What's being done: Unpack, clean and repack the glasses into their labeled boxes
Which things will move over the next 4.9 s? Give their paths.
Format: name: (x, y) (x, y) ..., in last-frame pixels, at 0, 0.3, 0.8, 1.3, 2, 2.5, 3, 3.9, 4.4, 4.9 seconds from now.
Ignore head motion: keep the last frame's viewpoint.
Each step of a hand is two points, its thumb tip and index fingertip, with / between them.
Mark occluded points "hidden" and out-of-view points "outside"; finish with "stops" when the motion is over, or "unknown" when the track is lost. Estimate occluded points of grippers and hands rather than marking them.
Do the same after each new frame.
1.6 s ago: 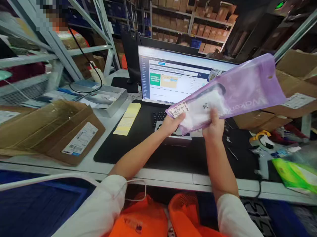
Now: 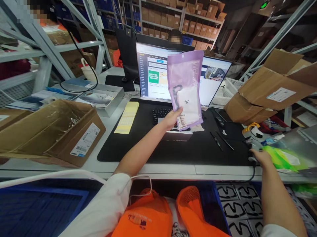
purple plastic product bag: (186, 91) (177, 93) (181, 100) (210, 133) outside outside hidden hidden hidden hidden
grey barcode scanner: (270, 156) (274, 160) (235, 149) (252, 144) (247, 148) stops
silver box lid with glasses print: (177, 134) (177, 134) (177, 134) (177, 134) (177, 134) (177, 134) (177, 134) (177, 130) (177, 129) (169, 125)
left hand: (182, 108)/(186, 108) (180, 106)/(182, 106) (183, 112)/(185, 111) (202, 136)/(202, 136) (210, 139)/(208, 143) unknown

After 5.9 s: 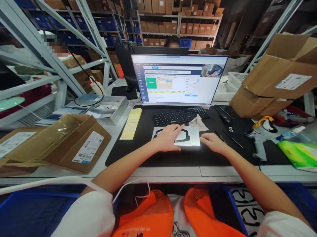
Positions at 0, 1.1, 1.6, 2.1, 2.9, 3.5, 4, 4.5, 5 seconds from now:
silver box lid with glasses print: (178, 137) (177, 134) (164, 132) (160, 127) (117, 143) (106, 138) stops
silver inner box tray: hidden hidden (188, 139) (183, 134) (191, 135) (189, 136) (186, 132) (179, 131) (173, 130)
black zippered glasses case: hidden hidden hidden hidden (189, 133) (187, 134) (185, 130) (176, 124) (172, 144)
right hand: (198, 138)/(207, 143) (195, 147)/(199, 124) (187, 146)/(186, 126) (181, 142)/(182, 123) (196, 143)/(194, 129) (196, 144)/(209, 121) (190, 141)/(202, 115) unknown

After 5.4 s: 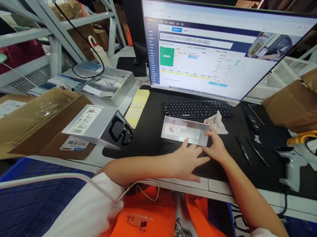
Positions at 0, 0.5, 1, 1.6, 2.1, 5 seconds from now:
black zippered glasses case: (181, 155) (182, 154) (176, 153) (179, 151) (180, 153) (185, 150)
white card with pink print: (173, 129) (173, 129) (173, 129) (175, 130) (222, 132) (225, 133)
left hand: (201, 181)/(209, 158) (202, 178)/(207, 157) (202, 178)/(205, 159) (203, 178)/(205, 159) (203, 179)/(206, 159) (84, 77)/(79, 79)
right hand: (200, 143)/(204, 137) (207, 145)/(206, 130) (181, 131)/(179, 129) (176, 125)/(184, 132) (234, 129)/(239, 128) (208, 144)/(206, 141)

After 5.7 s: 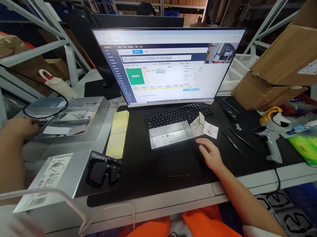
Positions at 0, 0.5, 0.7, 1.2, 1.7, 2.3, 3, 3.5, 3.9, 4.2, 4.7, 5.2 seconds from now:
black zippered glasses case: (178, 166) (178, 166) (178, 166) (178, 166) (178, 166) (178, 166) (180, 165) (170, 173) (174, 177) (171, 176) (185, 172) (192, 165)
white card with pink print: hidden hidden hidden outside (163, 130) (171, 124) (171, 135) stops
left hand: (49, 122)/(53, 107) (42, 114)/(35, 118) (31, 112)/(25, 115) outside (153, 133)/(161, 126) (164, 123)/(169, 123) (155, 158)/(159, 154) (155, 176)/(152, 183) (188, 180)/(186, 184) (165, 180)/(161, 177) (168, 183)/(165, 185) (177, 173)/(182, 177)
right hand: (200, 145)/(195, 143) (200, 148)/(197, 144) (199, 148)/(197, 145) (202, 153)/(197, 149) (204, 150)/(198, 148) (203, 149)/(197, 147) (200, 156)/(195, 151) (175, 186)/(171, 163) (177, 180)/(169, 164) (173, 176)/(174, 175) (204, 164)/(209, 172) (208, 161)/(210, 166)

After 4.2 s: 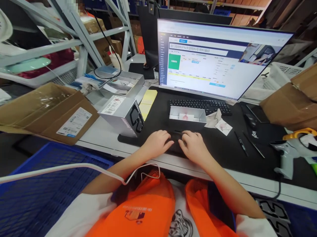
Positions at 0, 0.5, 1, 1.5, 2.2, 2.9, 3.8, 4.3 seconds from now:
black zippered glasses case: (177, 143) (189, 141) (196, 142) (188, 142) (190, 140) (189, 144) (193, 143) (193, 140)
grey drawstring glasses pouch: hidden (192, 142) (192, 142) (187, 146) (187, 149) (182, 147) (248, 124) (223, 134)
left hand: (172, 142)/(169, 140) (174, 143)/(171, 145) (183, 139)/(186, 145) (190, 155)/(187, 135) (190, 154)/(186, 135) (188, 156)/(186, 136) (187, 148)/(186, 143) (186, 148)/(183, 141)
right hand: (179, 141)/(179, 142) (207, 137)/(209, 146) (210, 143)/(211, 150) (186, 144)/(186, 145) (205, 132)/(203, 137) (186, 137)/(187, 142) (276, 113)/(265, 114) (224, 122)/(223, 127)

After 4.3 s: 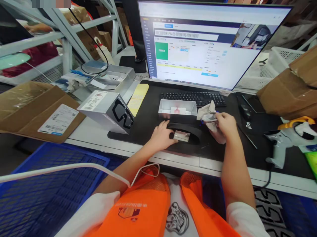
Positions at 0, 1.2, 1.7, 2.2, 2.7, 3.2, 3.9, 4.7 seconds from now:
grey drawstring glasses pouch: (214, 126) (219, 132) stops
cleaning cloth in clear packet: (182, 136) (198, 107) (196, 111) (195, 119) (191, 118) (196, 111) (196, 112) (182, 136)
left hand: (177, 142)/(174, 135) (192, 105)/(188, 104) (195, 116)/(193, 117) (194, 114)/(186, 120) (193, 107)/(185, 115) (192, 110)/(185, 116) (192, 109)/(184, 115) (174, 143)/(173, 128)
right hand: (216, 114)/(216, 119) (196, 110)/(193, 118) (200, 111)/(196, 119) (193, 117)/(195, 123) (196, 114)/(197, 123) (198, 114)/(195, 122) (204, 111)/(201, 119) (183, 133)/(184, 138)

